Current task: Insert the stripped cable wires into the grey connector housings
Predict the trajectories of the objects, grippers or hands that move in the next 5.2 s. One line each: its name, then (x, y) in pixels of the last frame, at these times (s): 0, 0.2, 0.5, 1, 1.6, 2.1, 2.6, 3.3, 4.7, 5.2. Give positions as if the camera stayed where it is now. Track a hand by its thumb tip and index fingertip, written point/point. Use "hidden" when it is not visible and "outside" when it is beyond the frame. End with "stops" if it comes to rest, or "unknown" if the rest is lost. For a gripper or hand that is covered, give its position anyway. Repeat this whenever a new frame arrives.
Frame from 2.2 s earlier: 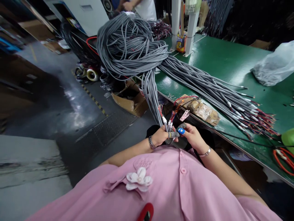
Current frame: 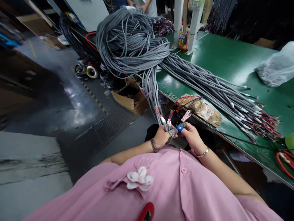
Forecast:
right hand: (179, 127)/(180, 130) (179, 128)/(181, 129) (183, 126)/(185, 128) (191, 116)/(185, 120) (192, 112)/(186, 117) (194, 112)/(184, 117) (193, 113)/(185, 117) (194, 113)/(185, 117) (181, 129)/(182, 130) (185, 129)/(183, 128)

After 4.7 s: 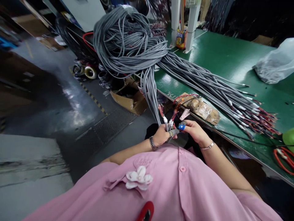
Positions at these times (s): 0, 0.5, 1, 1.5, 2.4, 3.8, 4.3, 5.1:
left hand: (179, 132)/(177, 135) (178, 128)/(176, 131) (178, 130)/(176, 133) (175, 126)/(175, 131) (176, 125)/(176, 129) (178, 123)/(176, 128) stops
right hand: (180, 127)/(181, 129) (183, 128)/(181, 126) (177, 126)/(179, 127) (178, 124)/(179, 126) (191, 113)/(183, 118) (192, 112)/(184, 115) (190, 110)/(184, 113) (191, 111)/(184, 115)

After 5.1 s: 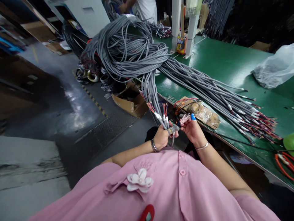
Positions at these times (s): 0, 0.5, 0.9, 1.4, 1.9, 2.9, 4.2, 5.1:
bunch of grey cables with stripped ends: (160, 119) (161, 119) (160, 119) (161, 119) (161, 119) (157, 125) (149, 122) (157, 124)
left hand: (177, 126)/(178, 132) (178, 126)/(178, 131) (175, 127)/(175, 131) (178, 125)/(175, 130) (178, 126)/(176, 130) (179, 137)/(178, 131) (158, 132)/(163, 131) (175, 136)/(173, 140)
right hand: (191, 115)/(184, 119) (189, 115)/(184, 117) (192, 115)/(183, 118) (190, 117)/(185, 121) (190, 116)/(186, 119) (188, 137)/(187, 134) (178, 142)/(178, 141) (174, 134)/(175, 134)

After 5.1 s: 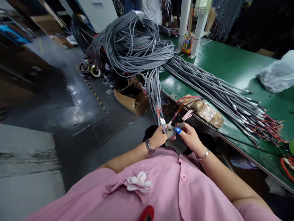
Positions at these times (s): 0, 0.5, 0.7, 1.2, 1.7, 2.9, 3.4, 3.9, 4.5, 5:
left hand: (177, 133)/(175, 137) (177, 132)/(174, 134) (173, 127)/(171, 130) (176, 136)/(172, 137) (173, 130)/(170, 136) (174, 131)/(171, 136) (174, 130)/(172, 134) (174, 131)/(170, 135) (174, 132)/(170, 136) (177, 134)/(172, 136)
right hand: (177, 129)/(177, 130) (177, 128)/(179, 129) (177, 130)/(178, 131) (173, 130)/(175, 131) (175, 128)/(177, 130) (175, 129)/(176, 130) (176, 128)/(177, 130) (179, 128)/(177, 124) (178, 128)/(177, 124) (182, 127)/(180, 126)

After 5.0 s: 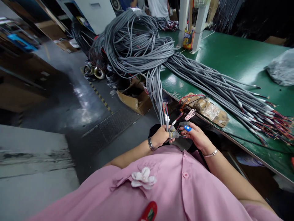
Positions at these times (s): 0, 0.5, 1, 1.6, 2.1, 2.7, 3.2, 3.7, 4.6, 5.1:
left hand: (180, 134)/(175, 137) (180, 135)/(175, 138) (180, 134)/(175, 137) (179, 133)/(174, 136) (184, 127)/(180, 131) (186, 127)/(183, 131) (184, 131)/(179, 132) (186, 127)/(181, 130) (182, 127)/(179, 130) (185, 126)/(181, 129)
right hand: (185, 127)/(182, 126) (179, 131)/(180, 131) (180, 130)/(180, 131) (193, 122)/(186, 125) (197, 115)/(190, 119) (195, 112)/(189, 115) (194, 115)/(191, 117) (198, 113)/(190, 117) (195, 113)/(189, 115) (197, 113)/(193, 118)

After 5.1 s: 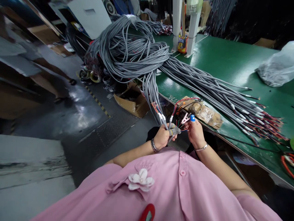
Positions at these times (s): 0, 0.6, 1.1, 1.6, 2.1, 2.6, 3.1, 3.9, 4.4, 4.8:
right hand: (192, 117)/(188, 121) (194, 115)/(185, 119) (195, 115)/(184, 118) (192, 116)/(185, 118) (191, 116)/(185, 117) (191, 116)/(185, 116) (193, 116)/(187, 118) stops

